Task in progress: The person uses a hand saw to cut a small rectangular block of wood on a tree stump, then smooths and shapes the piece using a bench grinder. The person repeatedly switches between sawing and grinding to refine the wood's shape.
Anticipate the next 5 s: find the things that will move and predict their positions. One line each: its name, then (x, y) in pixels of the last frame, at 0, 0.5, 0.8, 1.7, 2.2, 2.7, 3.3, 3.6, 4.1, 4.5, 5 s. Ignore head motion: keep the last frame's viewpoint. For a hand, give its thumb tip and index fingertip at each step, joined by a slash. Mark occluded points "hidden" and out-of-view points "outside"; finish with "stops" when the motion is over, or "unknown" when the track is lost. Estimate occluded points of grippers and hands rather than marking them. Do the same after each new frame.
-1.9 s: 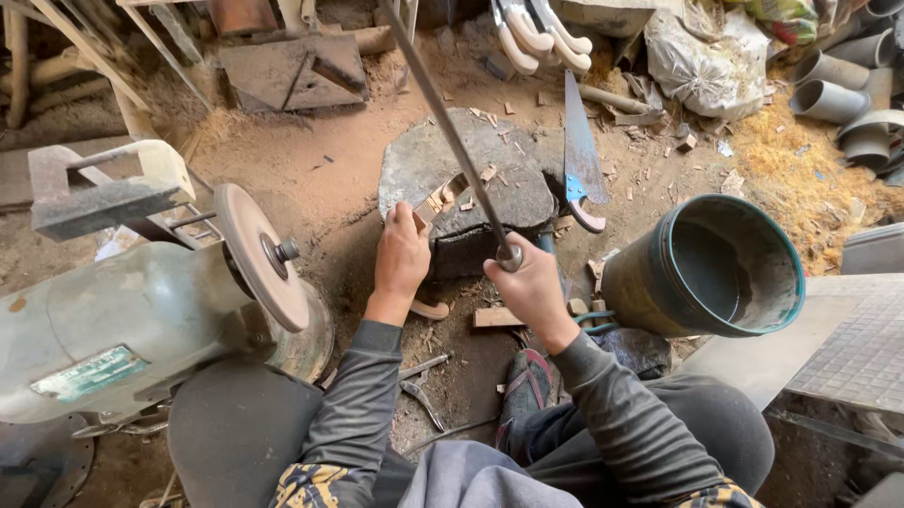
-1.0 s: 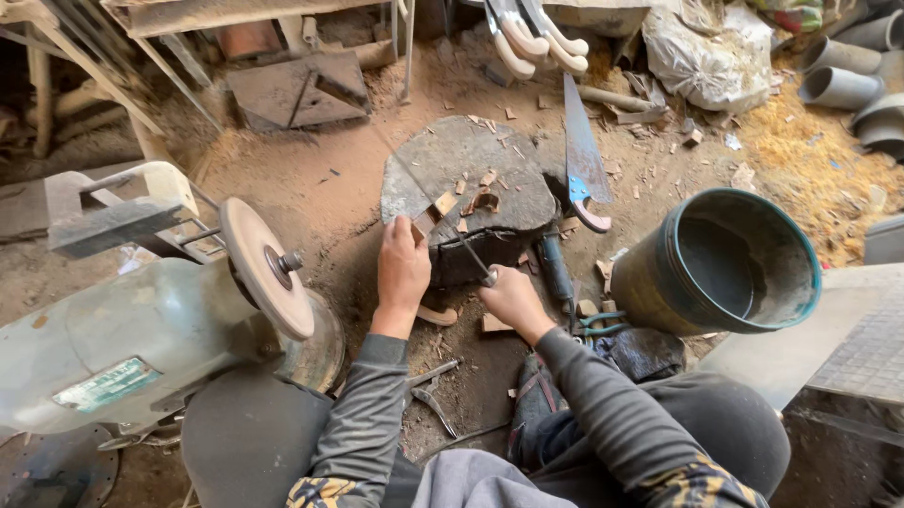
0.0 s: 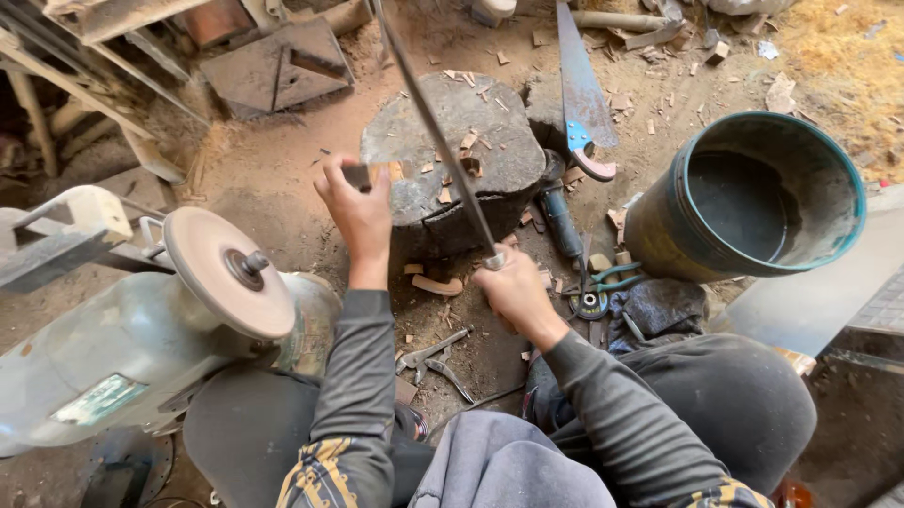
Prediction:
machete with curved wooden handle: (446, 155) (431, 191) (415, 200) (413, 134) (402, 194) (407, 221) (411, 197) (392, 143) (403, 198) (404, 153) (344, 131)
small rectangular wood block: (370, 175) (379, 209) (386, 210) (379, 221) (372, 218) (379, 237) (373, 209) (377, 219) (374, 218) (373, 204) (391, 215)
left hand: (386, 169)/(351, 161) (389, 219)/(364, 212) (373, 200)/(364, 212) (361, 217)/(355, 223) (352, 220)/(348, 224) (353, 224)/(349, 225) (350, 223)/(347, 228) (349, 231)/(345, 233) (349, 240)/(347, 242) (371, 229)/(361, 225) (397, 239)/(384, 240)
right hand: (479, 275)/(480, 272) (469, 283)/(472, 279) (457, 279)/(462, 277) (460, 254)/(470, 257) (457, 276)/(462, 272) (461, 265)/(465, 265) (468, 259)/(477, 255) (461, 255)/(471, 255) (470, 271)/(476, 267) (427, 213)/(448, 201) (707, 220)/(709, 222)

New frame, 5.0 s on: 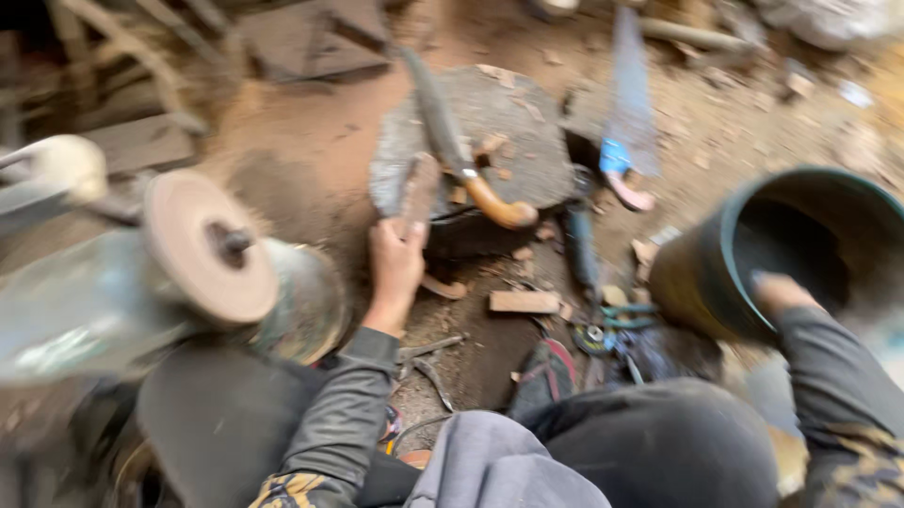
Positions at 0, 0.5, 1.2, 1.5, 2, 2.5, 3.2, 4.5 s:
small rectangular wood block: (417, 198) (407, 207) (320, 327) (374, 272) (371, 258) (370, 257) (363, 281) (314, 265)
left hand: (418, 224)/(404, 221) (418, 245)/(426, 239) (318, 293)/(341, 307) (160, 329)/(212, 328) (181, 355)/(217, 348) (371, 320)/(390, 310) (378, 343)/(391, 319) (323, 314)/(339, 310)
right hand: (742, 273)/(744, 276) (700, 212)/(727, 239) (340, 373)/(314, 306) (372, 299)/(392, 267) (379, 241)/(364, 236) (385, 237)/(388, 180) (358, 224)/(352, 208) (319, 203)/(313, 208)

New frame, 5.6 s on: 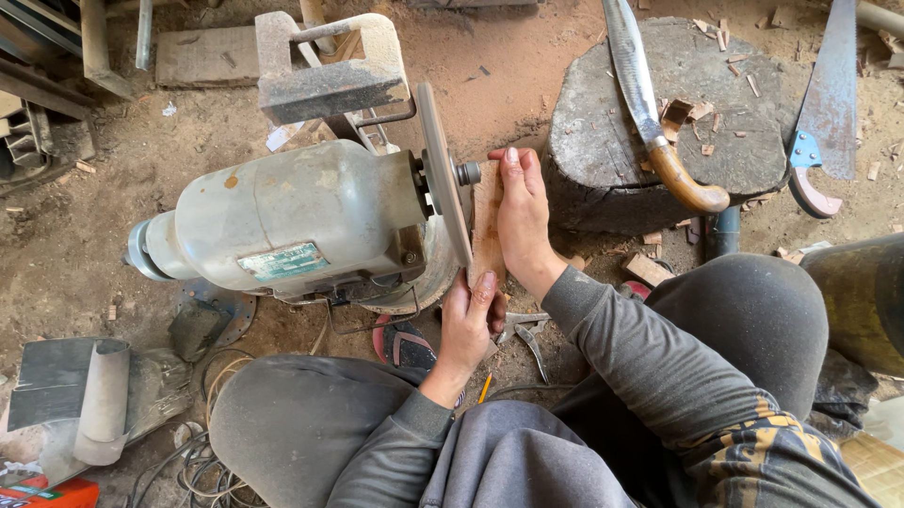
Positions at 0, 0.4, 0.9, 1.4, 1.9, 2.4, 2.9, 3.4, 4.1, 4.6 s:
small rectangular wood block: (487, 226) (487, 226) (488, 226) (486, 229) (486, 231) (484, 238) (482, 243) (483, 262) (487, 282) (498, 301)
left hand: (488, 274)/(496, 279) (489, 276)/(498, 278) (491, 278)/(501, 280) (492, 280)/(502, 281) (492, 282)/(502, 278) (493, 288)/(503, 291) (490, 294)/(501, 293) (488, 311)/(500, 314) (494, 335)/(505, 329) (519, 352)/(514, 348)
right hand: (513, 154)/(495, 165) (511, 155)/(493, 165) (507, 157)/(492, 166) (506, 158)/(490, 167) (504, 160)/(488, 170) (503, 165)/(487, 175) (503, 172)/(489, 183) (501, 188)/(490, 199) (504, 209)/(494, 218) (520, 230)/(502, 232)

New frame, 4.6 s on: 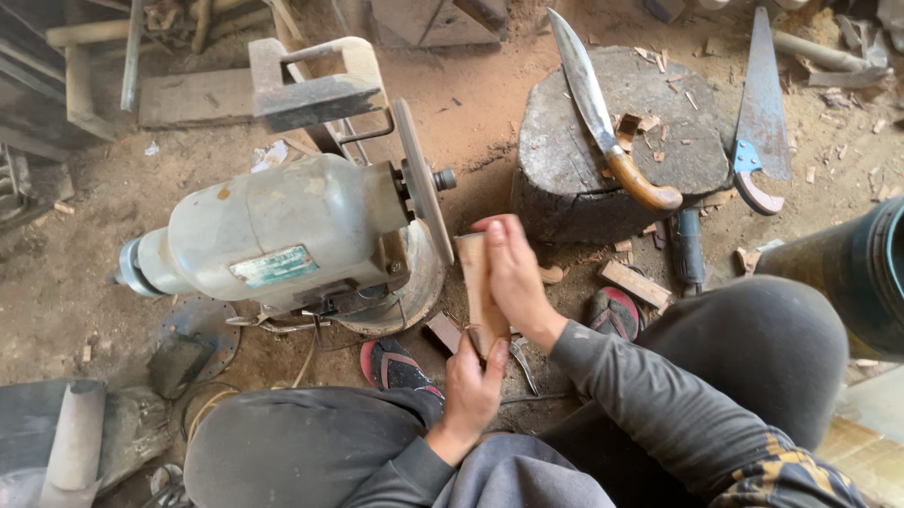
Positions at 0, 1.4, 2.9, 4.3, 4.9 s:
small rectangular wood block: (480, 289) (482, 218) (477, 225) stops
left hand: (502, 335)/(497, 337) (473, 267)/(472, 259) (471, 266)/(477, 265) (492, 266)/(495, 262) (488, 274)/(497, 280)
right hand: (497, 221)/(481, 226) (500, 176)/(493, 160) (485, 172)/(490, 165) (489, 168)/(482, 167) (487, 175)/(481, 174)

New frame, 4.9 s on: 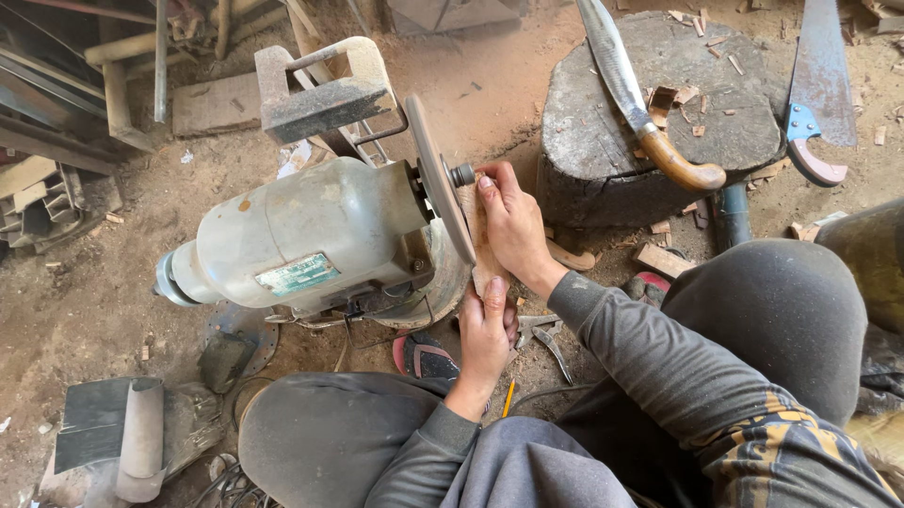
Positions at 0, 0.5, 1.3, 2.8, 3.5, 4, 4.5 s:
machete with curved wooden handle: (630, 95) (630, 95) (630, 95) (665, 81) (672, 83) (649, 90) (599, 113)
small rectangular wood block: (482, 237) (481, 246) (498, 280) (598, 125) (598, 123) (600, 119) (591, 127)
left hand: (496, 281)/(508, 284) (495, 292)/(506, 292) (519, 324)/(521, 319) (603, 96)/(582, 102) (594, 105)/(576, 115) (594, 100)/(577, 112) (598, 97)/(577, 110)
right hand: (487, 178)/(481, 176) (488, 189)/(485, 186) (501, 221)/(492, 213) (660, 195)/(665, 208) (648, 203)/(653, 214) (647, 206)/(652, 219) (627, 223)/(631, 230)

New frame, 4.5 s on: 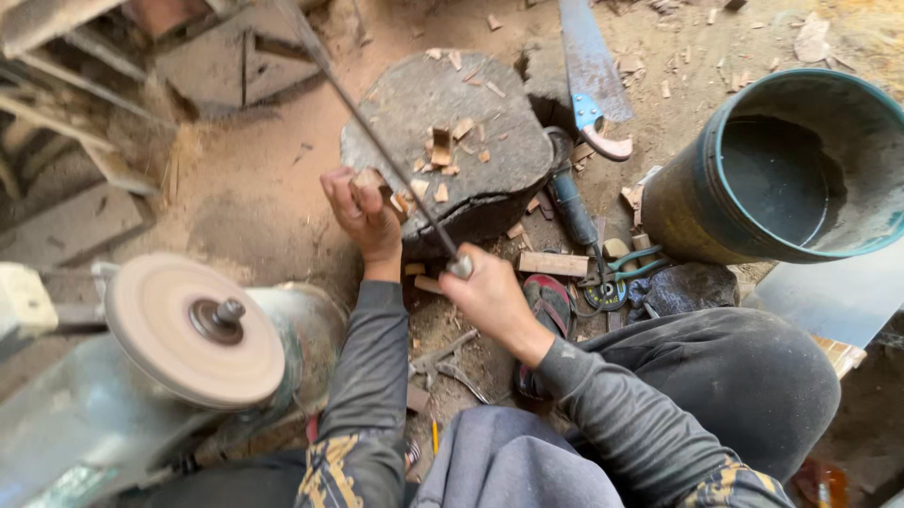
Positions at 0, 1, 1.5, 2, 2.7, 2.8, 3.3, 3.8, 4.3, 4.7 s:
machete with curved wooden handle: (395, 169) (463, 160) stops
small rectangular wood block: (381, 193) (429, 346) (335, 355) (313, 361) (319, 371) (313, 367) (305, 343) (292, 315) (293, 318) (298, 338)
left hand: (369, 169)/(366, 178) (434, 407)/(444, 407) (360, 393)/(382, 382) (345, 401)/(369, 399) (360, 408)/(384, 396) (354, 406)/(379, 397) (331, 372)/(361, 382) (318, 349)/(346, 373) (308, 352)/(338, 375) (319, 365)/(348, 390)
right hand: (451, 273)/(460, 277) (413, 267)/(406, 255) (306, 296)/(311, 290) (276, 308)/(289, 307) (274, 321)/(286, 320) (272, 316)/(285, 317) (264, 272)/(281, 278) (266, 246)/(278, 252) (270, 245)/(281, 250) (262, 264)/(278, 271)

